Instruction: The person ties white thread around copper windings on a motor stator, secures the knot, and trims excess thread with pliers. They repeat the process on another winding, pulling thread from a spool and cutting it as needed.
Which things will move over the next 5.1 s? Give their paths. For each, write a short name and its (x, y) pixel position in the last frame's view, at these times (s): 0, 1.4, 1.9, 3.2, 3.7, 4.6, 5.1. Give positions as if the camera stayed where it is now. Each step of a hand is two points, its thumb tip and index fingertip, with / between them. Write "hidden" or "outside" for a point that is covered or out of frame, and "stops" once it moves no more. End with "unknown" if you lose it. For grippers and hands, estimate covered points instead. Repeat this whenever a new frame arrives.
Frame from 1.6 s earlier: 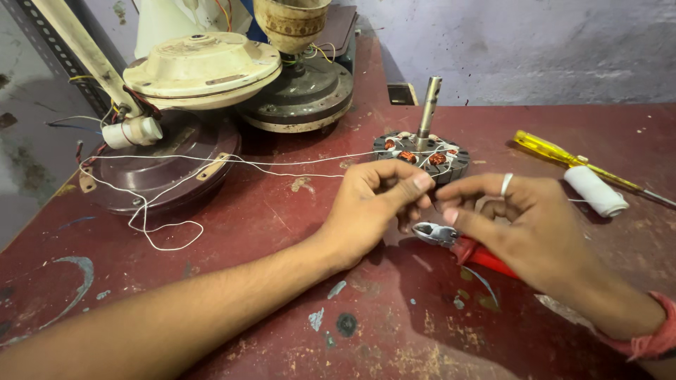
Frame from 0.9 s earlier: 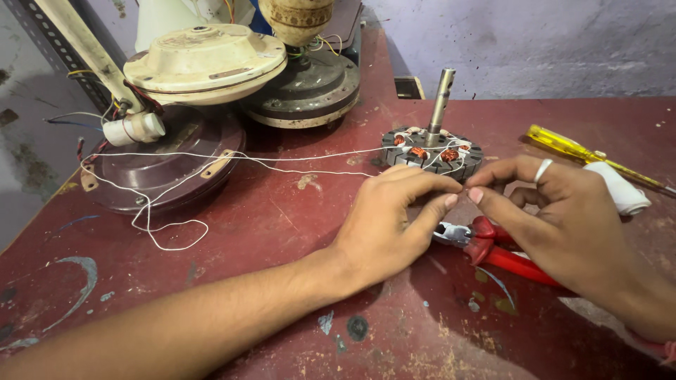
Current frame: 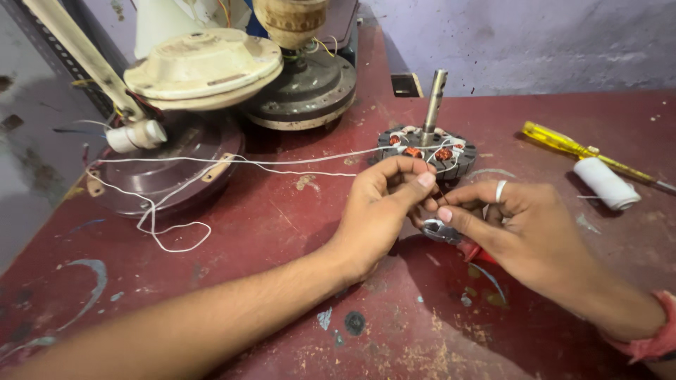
thin copper wire piece: (440, 195) (423, 197) (430, 204) (435, 203) (436, 206) (436, 202) (441, 191)
left hand: (426, 179)/(433, 178) (416, 188)/(418, 189) (425, 196)/(427, 201) (431, 199)/(434, 206) (431, 198)/(434, 203) (433, 204)/(430, 207) (435, 193)/(434, 198)
right hand: (447, 218)/(444, 209) (433, 220)/(431, 207) (434, 217)/(430, 207) (437, 216)/(434, 209) (436, 213)/(435, 209) (446, 204)/(441, 193) (449, 203)/(444, 197)

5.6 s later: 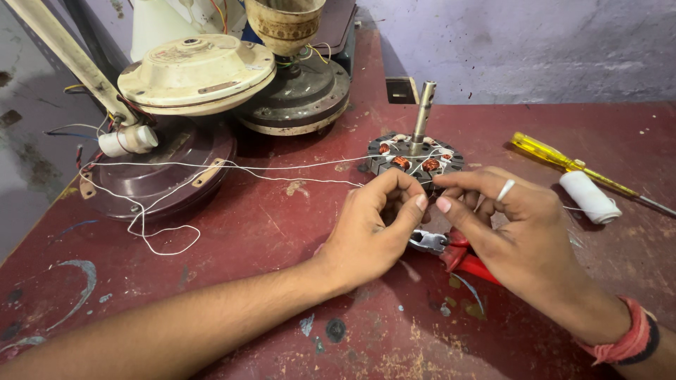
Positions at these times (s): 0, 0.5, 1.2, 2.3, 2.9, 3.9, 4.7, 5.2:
thin copper wire piece: (431, 191) (435, 195) (434, 205) (436, 207) (466, 182) (444, 195) (437, 200) (436, 190)
left hand: (425, 200)/(422, 205) (429, 201)/(431, 205) (425, 205)/(430, 214) (419, 198)/(425, 200) (354, 151)/(365, 161) (416, 174)/(427, 176) (406, 172)/(417, 181) (418, 187)/(416, 163)
right hand: (444, 209)/(440, 182) (445, 205)/(447, 193) (445, 210)/(446, 202) (453, 221)/(455, 210) (496, 181)/(496, 183) (465, 205)/(464, 216) (455, 217)/(455, 217) (452, 205)/(446, 205)

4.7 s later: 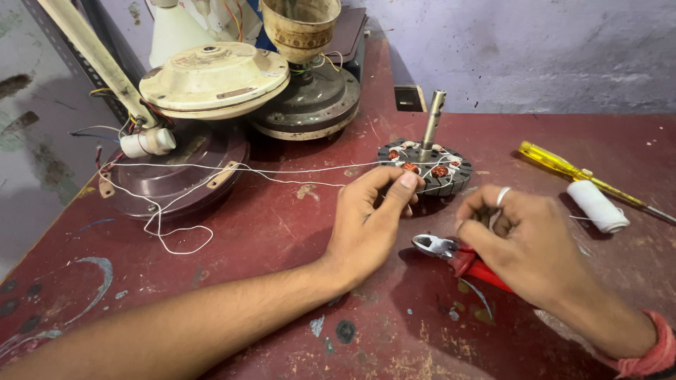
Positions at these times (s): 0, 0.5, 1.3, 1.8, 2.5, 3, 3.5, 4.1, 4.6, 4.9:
thin copper wire piece: (444, 206) (443, 197) (447, 209) (453, 212) (451, 211) (458, 212) (433, 203) (446, 204) (431, 200) (466, 194)
left hand: (413, 178)/(424, 187) (425, 193)/(424, 169) (433, 203)/(434, 188) (441, 216)/(444, 202) (442, 216)/(442, 205) (448, 239)/(449, 221) (427, 195)/(422, 192) (432, 201)/(429, 198) (424, 190)/(420, 192) (442, 221)/(440, 217)
right hand: (462, 223)/(461, 224) (459, 211)/(452, 212) (459, 222)/(451, 231) (465, 218)/(448, 203) (467, 225)/(456, 203) (479, 220)/(470, 193) (455, 226)/(450, 216) (470, 217)/(465, 206) (462, 222)/(453, 204) (496, 188)/(494, 179)

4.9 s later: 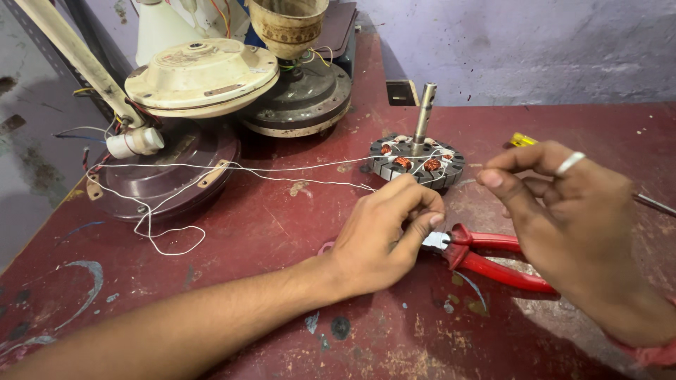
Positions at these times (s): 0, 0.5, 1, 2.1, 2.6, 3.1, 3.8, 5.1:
thin copper wire piece: (459, 188) (426, 212) (440, 195) (457, 189) (489, 168) (435, 188) (437, 198) (438, 197)
left hand: (436, 215)/(435, 211) (417, 188)/(411, 188) (425, 194)/(423, 187) (431, 208)/(423, 214) (426, 214)/(412, 217) (421, 187)/(413, 196) (435, 208)/(444, 197) (430, 207)/(439, 200)
right hand: (489, 181)/(488, 172) (434, 236)/(436, 222) (457, 201)/(448, 194) (480, 176)/(489, 173) (545, 137)/(551, 138) (482, 181)/(465, 167) (451, 199)/(444, 197) (456, 195)/(443, 189)

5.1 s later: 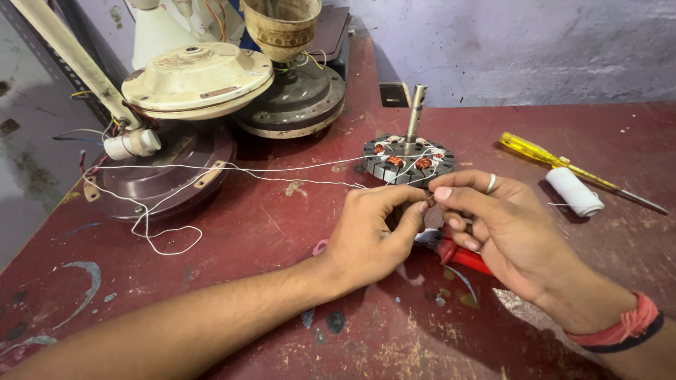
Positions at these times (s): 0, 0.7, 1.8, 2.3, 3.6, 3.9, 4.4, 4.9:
thin copper wire piece: (431, 196) (429, 196) (435, 198) (444, 181) (434, 190) (444, 186) (445, 184) (450, 184)
left hand: (424, 206)/(432, 199) (420, 206)/(430, 199) (414, 206)/(427, 202) (417, 204)/(429, 195) (406, 175)/(411, 188) (375, 155)/(381, 171) (413, 185)/(405, 191) (419, 192)/(410, 168)
right hand: (449, 194)/(436, 188) (447, 198)/(437, 193) (669, 80)/(667, 86) (471, 169)/(458, 165) (454, 195)/(453, 215) (464, 188)/(466, 205) (468, 185)/(471, 193) (469, 184)/(471, 192)

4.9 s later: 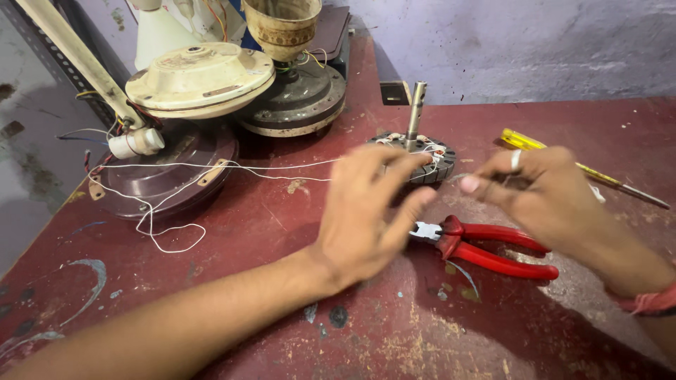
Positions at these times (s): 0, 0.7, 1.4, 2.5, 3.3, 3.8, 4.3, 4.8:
thin copper wire piece: (452, 182) (479, 139) (454, 169) (442, 216) (441, 182) (467, 177) (455, 178) (445, 186)
left hand: (421, 189)/(412, 166) (404, 183)/(405, 186) (413, 195)/(427, 179) (416, 182)/(421, 169) (390, 158)/(399, 173) (406, 171)/(392, 149) (428, 197)/(431, 195) (430, 200)/(434, 197)
right hand: (470, 182)/(473, 190) (556, 108)/(550, 115) (448, 193)/(444, 193) (444, 236)/(455, 247) (463, 186)/(457, 192) (484, 175)/(479, 182) (485, 163)/(476, 166) (463, 178)/(456, 175)

